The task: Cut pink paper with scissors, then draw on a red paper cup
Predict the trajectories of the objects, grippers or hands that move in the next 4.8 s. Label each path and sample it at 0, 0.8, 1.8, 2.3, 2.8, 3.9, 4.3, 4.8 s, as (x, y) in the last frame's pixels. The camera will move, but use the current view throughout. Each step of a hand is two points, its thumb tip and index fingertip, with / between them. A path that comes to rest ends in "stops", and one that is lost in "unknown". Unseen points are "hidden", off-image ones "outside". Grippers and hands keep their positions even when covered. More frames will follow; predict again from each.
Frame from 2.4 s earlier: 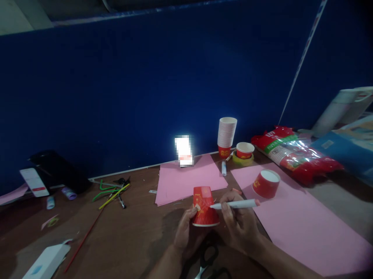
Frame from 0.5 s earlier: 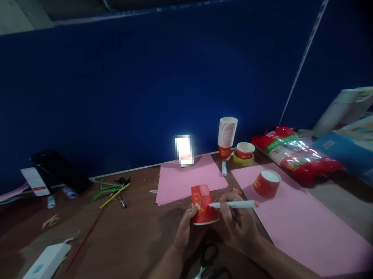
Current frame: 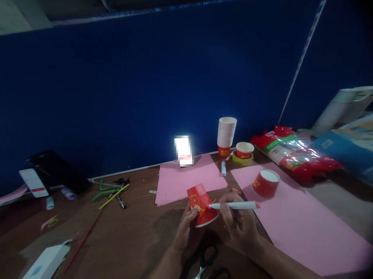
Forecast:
red paper cup: (202, 205) (201, 205) (201, 205) (201, 205) (200, 203) (202, 198) (202, 200) (200, 201)
white marker with pink end: (234, 205) (235, 206) (232, 207) (233, 205) (239, 196) (225, 203) stops
left hand: (198, 210)/(203, 206) (197, 209)/(202, 203) (199, 210)/(202, 202) (199, 209)/(202, 204) (194, 208)/(199, 202) (206, 213)/(198, 193) (188, 200)/(185, 187) (188, 200)/(190, 191)
right hand: (221, 204)/(221, 211) (222, 205)/(223, 213) (219, 207)/(219, 213) (221, 204)/(221, 212) (228, 193)/(221, 193) (218, 204)/(214, 195) (216, 198)/(215, 193) (216, 198)/(216, 194)

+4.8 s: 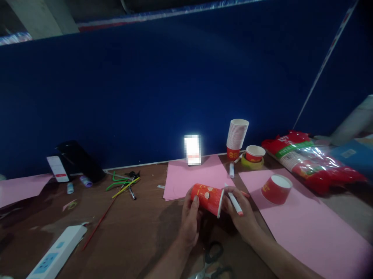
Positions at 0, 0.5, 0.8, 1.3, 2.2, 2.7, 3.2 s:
red paper cup: (207, 199) (211, 202) (208, 202) (197, 198) (205, 200) (209, 205) (214, 209)
left hand: (196, 197)/(197, 189) (206, 203)/(199, 189) (212, 207)/(201, 189) (185, 190)/(193, 190) (197, 197)/(194, 187) (212, 207)/(204, 190) (216, 215)/(210, 195)
right hand: (224, 198)/(224, 194) (225, 203)/(221, 194) (226, 194)/(224, 189) (224, 196)/(222, 191) (223, 196)/(221, 191) (223, 199)/(222, 187) (216, 208)/(216, 195)

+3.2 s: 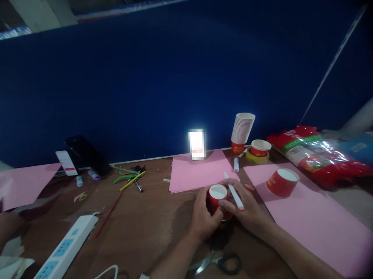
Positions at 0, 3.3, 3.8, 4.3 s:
red paper cup: (220, 201) (173, 204) stops
white marker with pink end: (234, 193) hidden hidden (263, 196)
left hand: (222, 206)/(216, 187) (235, 224)/(234, 237) (235, 224)/(233, 237) (231, 217)/(233, 221)

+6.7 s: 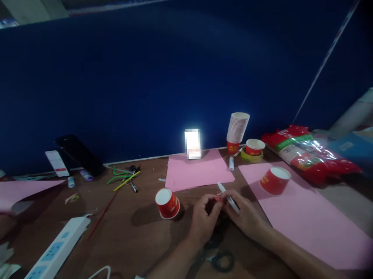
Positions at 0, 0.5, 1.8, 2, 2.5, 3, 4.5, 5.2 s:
white marker with pink end: (228, 198) (230, 197) (222, 201) (223, 202) (224, 205) (236, 190) (247, 190) (247, 190)
pink marker cap: (218, 198) (205, 190) (210, 198) (212, 199) (214, 201) (224, 184) (237, 176) (237, 176)
white glue stick: (231, 164) (231, 164) (231, 164) (231, 164) (231, 164) (231, 164) (217, 204) (217, 206)
left hand: (219, 202)/(220, 200) (206, 191)/(208, 194) (207, 192)/(212, 198) (210, 194)/(214, 199) (212, 196)/(216, 202) (212, 193)/(210, 186) (204, 191)/(212, 185) (209, 194)/(213, 197)
right hand: (225, 202)/(222, 202) (231, 199)/(228, 191) (229, 203)/(219, 196) (230, 204)/(219, 196) (232, 206)/(220, 199) (239, 190)/(234, 187) (216, 195)/(217, 205) (214, 198)/(222, 219)

